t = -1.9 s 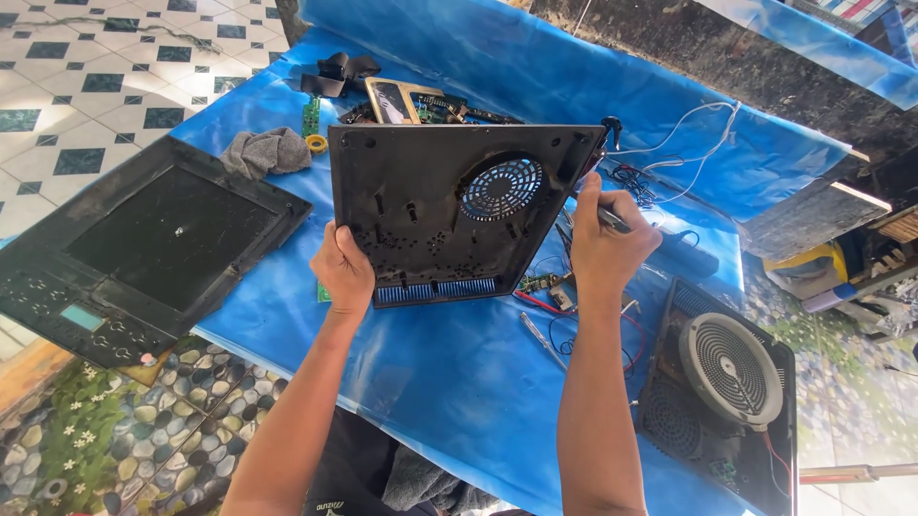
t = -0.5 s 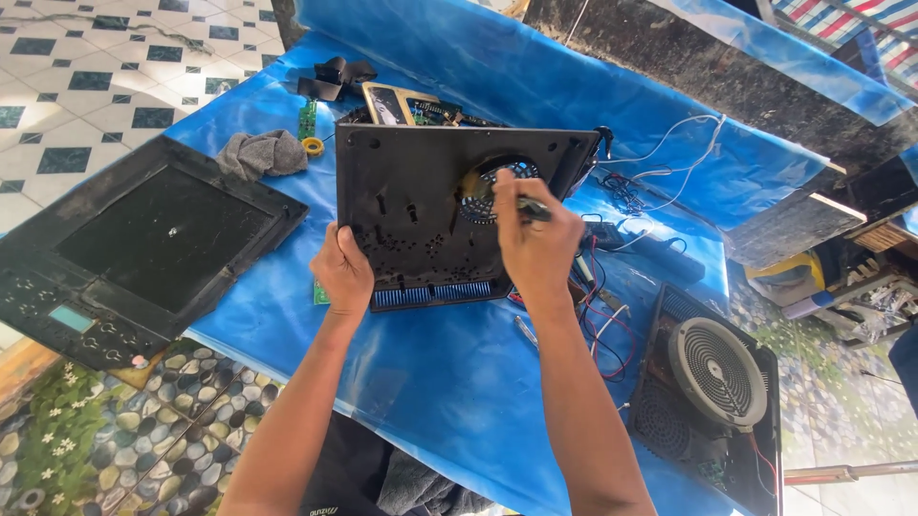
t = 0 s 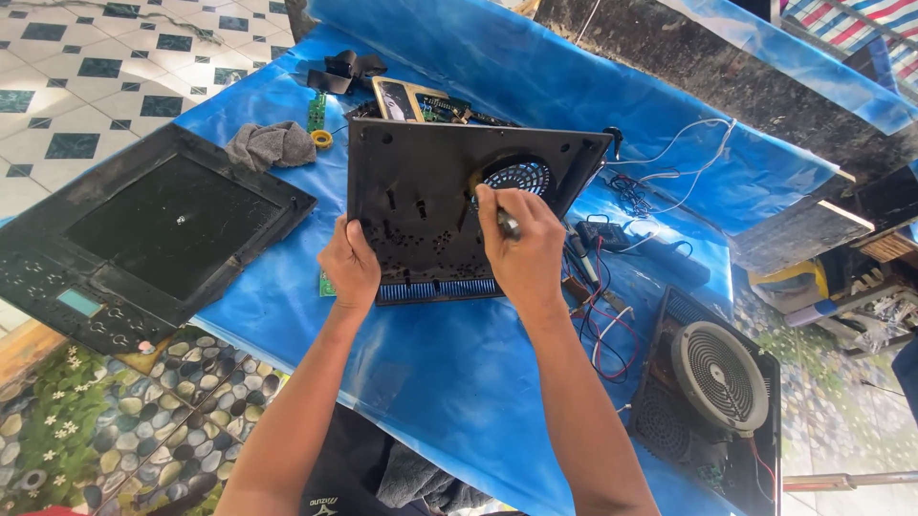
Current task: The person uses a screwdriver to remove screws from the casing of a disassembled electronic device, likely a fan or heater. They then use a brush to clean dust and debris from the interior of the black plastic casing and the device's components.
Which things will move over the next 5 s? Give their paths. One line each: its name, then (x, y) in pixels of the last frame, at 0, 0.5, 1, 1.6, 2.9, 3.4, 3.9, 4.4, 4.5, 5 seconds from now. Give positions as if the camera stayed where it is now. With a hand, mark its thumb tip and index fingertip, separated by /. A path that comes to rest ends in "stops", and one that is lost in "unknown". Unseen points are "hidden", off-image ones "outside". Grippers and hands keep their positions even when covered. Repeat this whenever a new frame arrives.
black plastic casing with round vent: (459, 206) (463, 207) (462, 209) (461, 207) (458, 200) (453, 197) (453, 200) (448, 192) (445, 191) (442, 187)
black-handled paintbrush: (498, 214) (464, 258) (473, 288) (486, 301) (506, 288) (543, 251) (562, 277) (571, 278) (575, 273) (573, 270)
right hand: (486, 189)/(487, 207) (444, 248)/(455, 260) (461, 279)/(462, 284) (473, 289)/(469, 283) (509, 274)/(494, 278) (547, 239)/(526, 249) (556, 254)/(555, 280) (565, 263)/(564, 274) stops

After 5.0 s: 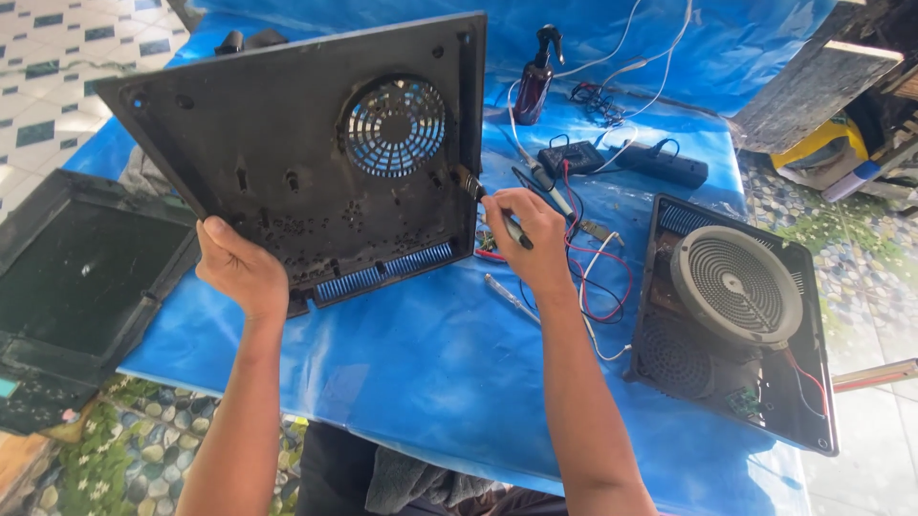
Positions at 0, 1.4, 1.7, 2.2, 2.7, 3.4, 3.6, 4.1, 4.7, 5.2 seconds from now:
black-handled paintbrush: (496, 212) (481, 242) (483, 233) (486, 231) (469, 224) (442, 239) (454, 215) (434, 250) (399, 243) (389, 256)
right hand: (483, 202)/(486, 216) (467, 241)/(472, 247) (466, 232)/(476, 241) (466, 220)/(477, 234) (456, 219)/(466, 236) (429, 229)/(438, 243) (440, 213)/(441, 225) (421, 236)/(432, 253) (384, 243)/(393, 256) (374, 254)/(385, 269)

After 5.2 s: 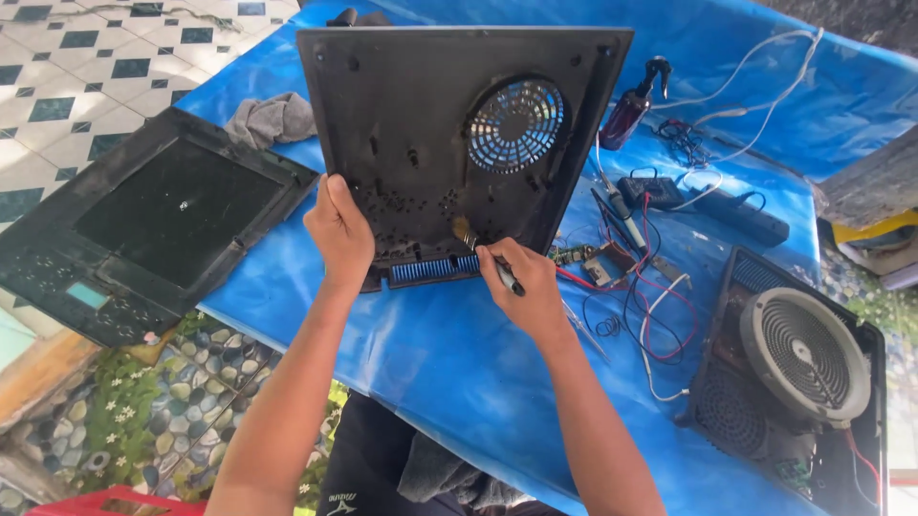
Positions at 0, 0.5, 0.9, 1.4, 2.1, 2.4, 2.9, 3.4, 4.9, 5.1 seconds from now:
black plastic casing with round vent: (452, 152) (488, 154) (543, 177) (538, 166) (528, 160) (538, 155) (526, 155) (521, 158) stops
black-handled paintbrush: (489, 257) (493, 266) (463, 282) (443, 297) (457, 272) (460, 268) (472, 265) (486, 254) (527, 220) (525, 226)
left hand: (331, 188)/(356, 215) (384, 143)/(388, 137) (427, 167)/(433, 172) (423, 158)/(430, 171) (418, 143)/(425, 158) (418, 141)/(426, 160) (416, 133)/(421, 153) stops
right hand: (476, 252)/(481, 268) (485, 263)/(490, 272) (450, 271)/(452, 281) (424, 283)/(427, 289) (447, 273)/(450, 279) (447, 267)/(450, 277) (463, 262)/(469, 275) (477, 251)/(479, 274) (516, 212)/(520, 226) (512, 215)/(516, 231)

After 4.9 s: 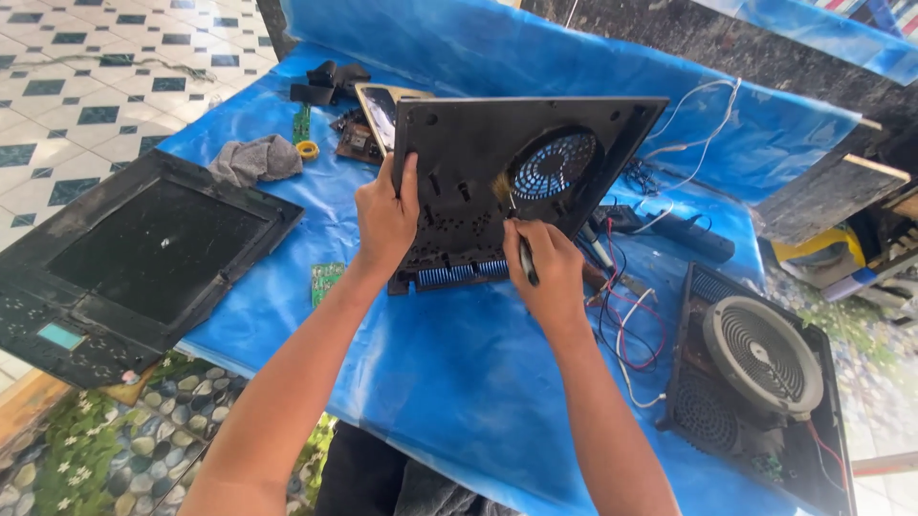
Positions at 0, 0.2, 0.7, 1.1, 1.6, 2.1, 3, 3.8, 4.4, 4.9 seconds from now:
black-handled paintbrush: (516, 231) (516, 235) (501, 240) (481, 230) (472, 244) (454, 258) (429, 293) (470, 236) (614, 156) (608, 247)
right hand: (507, 223)/(511, 236) (504, 225)/(508, 239) (493, 226)/(494, 241) (467, 229)/(469, 241) (456, 239)/(459, 249) (444, 255)/(446, 263) (415, 288)/(415, 293) (460, 235)/(456, 251) (611, 139)/(604, 152) (593, 227)/(590, 239)

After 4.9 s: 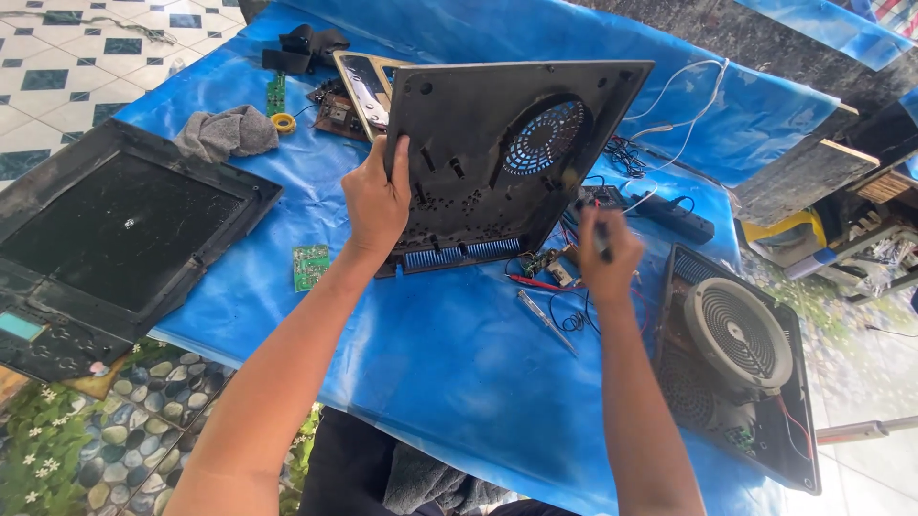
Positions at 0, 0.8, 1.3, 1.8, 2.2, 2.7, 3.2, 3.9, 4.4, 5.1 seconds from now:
black-handled paintbrush: (600, 232) (567, 261) (557, 261) (516, 299) (562, 281) (517, 293) (519, 281) (498, 264) (466, 272) (430, 279)
left hand: (403, 140)/(406, 163) (406, 146)/(406, 175) (404, 148)/(404, 151) (406, 155)/(410, 148) (404, 154)/(408, 149) (406, 157)/(411, 155) (407, 160)/(410, 151) (406, 158)/(409, 141) (404, 154)/(406, 141) (403, 153)/(403, 134)
right hand: (585, 212)/(582, 223) (552, 243)/(553, 253) (547, 251)/(548, 265) (512, 293)/(510, 298) (551, 277)/(554, 281) (503, 294)/(501, 289) (506, 273)/(503, 282) (482, 252)/(481, 270) (453, 265)/(453, 285) (420, 273)/(419, 281)

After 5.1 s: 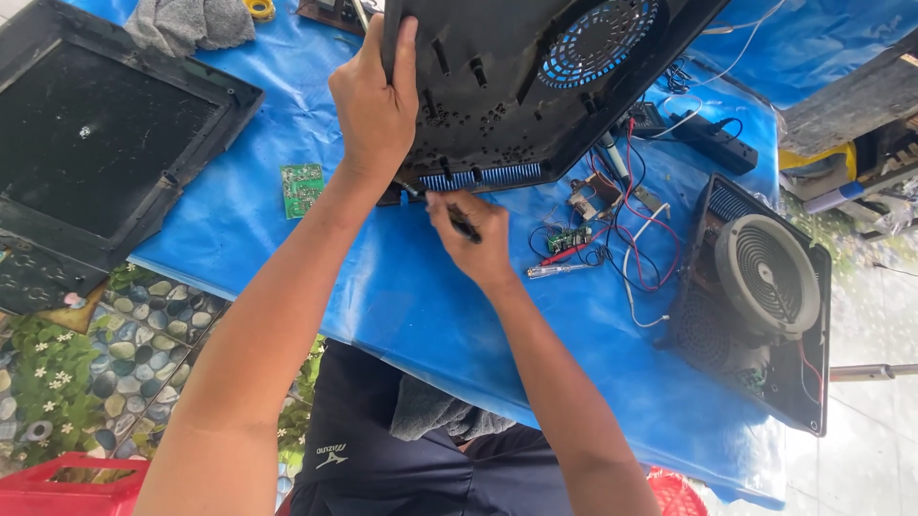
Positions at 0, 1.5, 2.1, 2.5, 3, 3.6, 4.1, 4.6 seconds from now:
black plastic casing with round vent: (534, 69) (509, 38) (520, 41) (550, 19) (552, 36) (574, 61) (555, 77) (572, 89)
black-handled paintbrush: (442, 209) (445, 205) (547, 73) (442, 46) (470, 76) (506, 77) (701, 49) (771, 90)
left hand: (413, 43)/(413, 16) (410, 23)/(403, 8) (392, 16)/(391, 40) (355, 24)/(406, 59) (357, 49)/(422, 68) (395, 62)/(437, 84) (397, 75)/(435, 87) (399, 88)/(440, 93)
right hand: (431, 202)/(429, 211) (437, 209)/(431, 193) (538, 75)/(530, 81) (445, 37)/(422, 47) (468, 77)/(457, 82) (503, 69)/(492, 76) (712, 26)/(687, 37) (790, 71)/(742, 91)

